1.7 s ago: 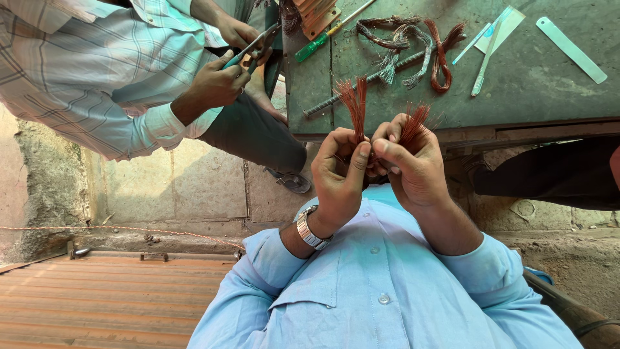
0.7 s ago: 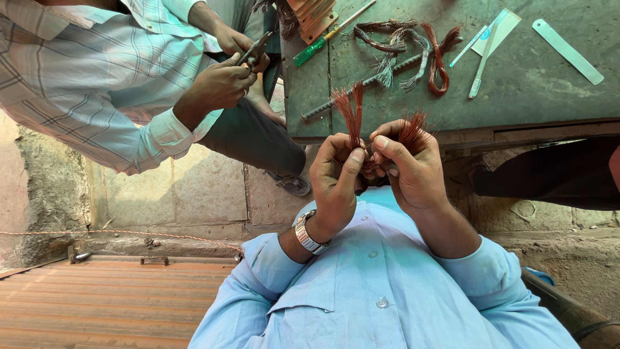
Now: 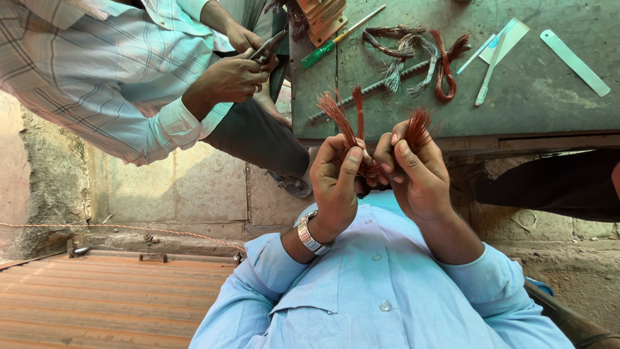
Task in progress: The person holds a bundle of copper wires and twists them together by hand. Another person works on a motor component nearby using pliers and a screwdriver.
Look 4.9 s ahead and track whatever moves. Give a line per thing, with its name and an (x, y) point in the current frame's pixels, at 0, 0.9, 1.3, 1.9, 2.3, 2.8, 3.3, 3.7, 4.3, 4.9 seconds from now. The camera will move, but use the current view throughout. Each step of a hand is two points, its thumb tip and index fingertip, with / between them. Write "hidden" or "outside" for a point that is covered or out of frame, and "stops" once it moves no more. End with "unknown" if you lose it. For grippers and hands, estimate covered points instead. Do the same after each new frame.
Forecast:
left hand: (355, 151)/(359, 145) (366, 155)/(365, 147) (366, 154)/(364, 146) (374, 160)/(372, 155) (374, 158)/(369, 154) (371, 155)/(367, 152) (368, 152)/(364, 146) (375, 157)/(371, 154) (361, 154)/(359, 149) (355, 152)/(353, 148)
right hand: (403, 143)/(396, 140) (380, 158)/(380, 153) (394, 158)/(392, 151) (397, 145)/(391, 143) (385, 153)/(382, 145) (386, 150)/(384, 151) (397, 156)/(395, 148) (387, 146)/(386, 144) (386, 148)/(383, 145) (383, 149)/(380, 147)

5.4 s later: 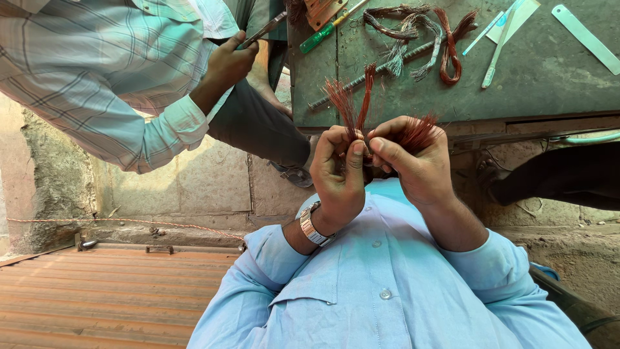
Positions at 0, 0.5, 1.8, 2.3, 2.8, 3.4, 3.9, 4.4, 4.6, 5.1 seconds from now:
left hand: (359, 144)/(356, 138) (354, 143)/(351, 136) (366, 144)/(363, 141) (362, 145)/(359, 141) (364, 146)/(360, 143) (364, 145)/(361, 142) (371, 146)/(368, 144) (364, 144)/(363, 142) (366, 145)/(365, 142) (371, 146)/(367, 142)
right hand: (377, 142)/(374, 137) (376, 147)/(374, 144) (385, 131)/(378, 128) (395, 131)/(394, 133) (386, 133)/(384, 128) (397, 137)/(395, 129) (390, 131)/(386, 122) (402, 125)/(396, 128) (388, 136)/(391, 127) (382, 136)/(380, 126)

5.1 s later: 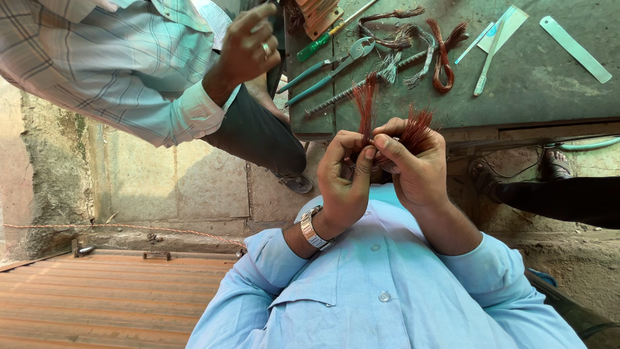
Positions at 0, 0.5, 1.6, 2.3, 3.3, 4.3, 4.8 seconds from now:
right hand: (383, 139)/(380, 129) (381, 141)/(381, 133) (387, 139)/(384, 136) (385, 137)/(387, 135) (397, 126)/(394, 124) (382, 139)/(383, 133) (376, 144)/(375, 132)

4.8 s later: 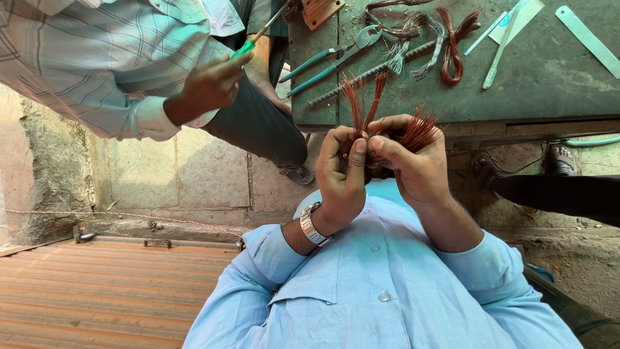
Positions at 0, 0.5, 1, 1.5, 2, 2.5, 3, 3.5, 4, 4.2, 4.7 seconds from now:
left hand: (362, 143)/(362, 137) (355, 141)/(357, 134) (362, 133)/(366, 130) (365, 135)/(368, 131) (366, 136)/(367, 132) (371, 138)/(372, 134) (364, 136)/(371, 136) (373, 141)/(379, 138) (370, 135)/(377, 135) (368, 137)/(374, 136) (370, 144)/(372, 135)
right hand: (378, 140)/(377, 128) (376, 141)/(376, 134) (383, 139)/(379, 117) (384, 140)/(379, 118) (382, 145)/(382, 136) (386, 133)/(388, 123) (390, 131)/(382, 127) (391, 134)/(385, 131) (396, 134)/(390, 132) (398, 135)/(390, 133) (403, 130)/(397, 127)

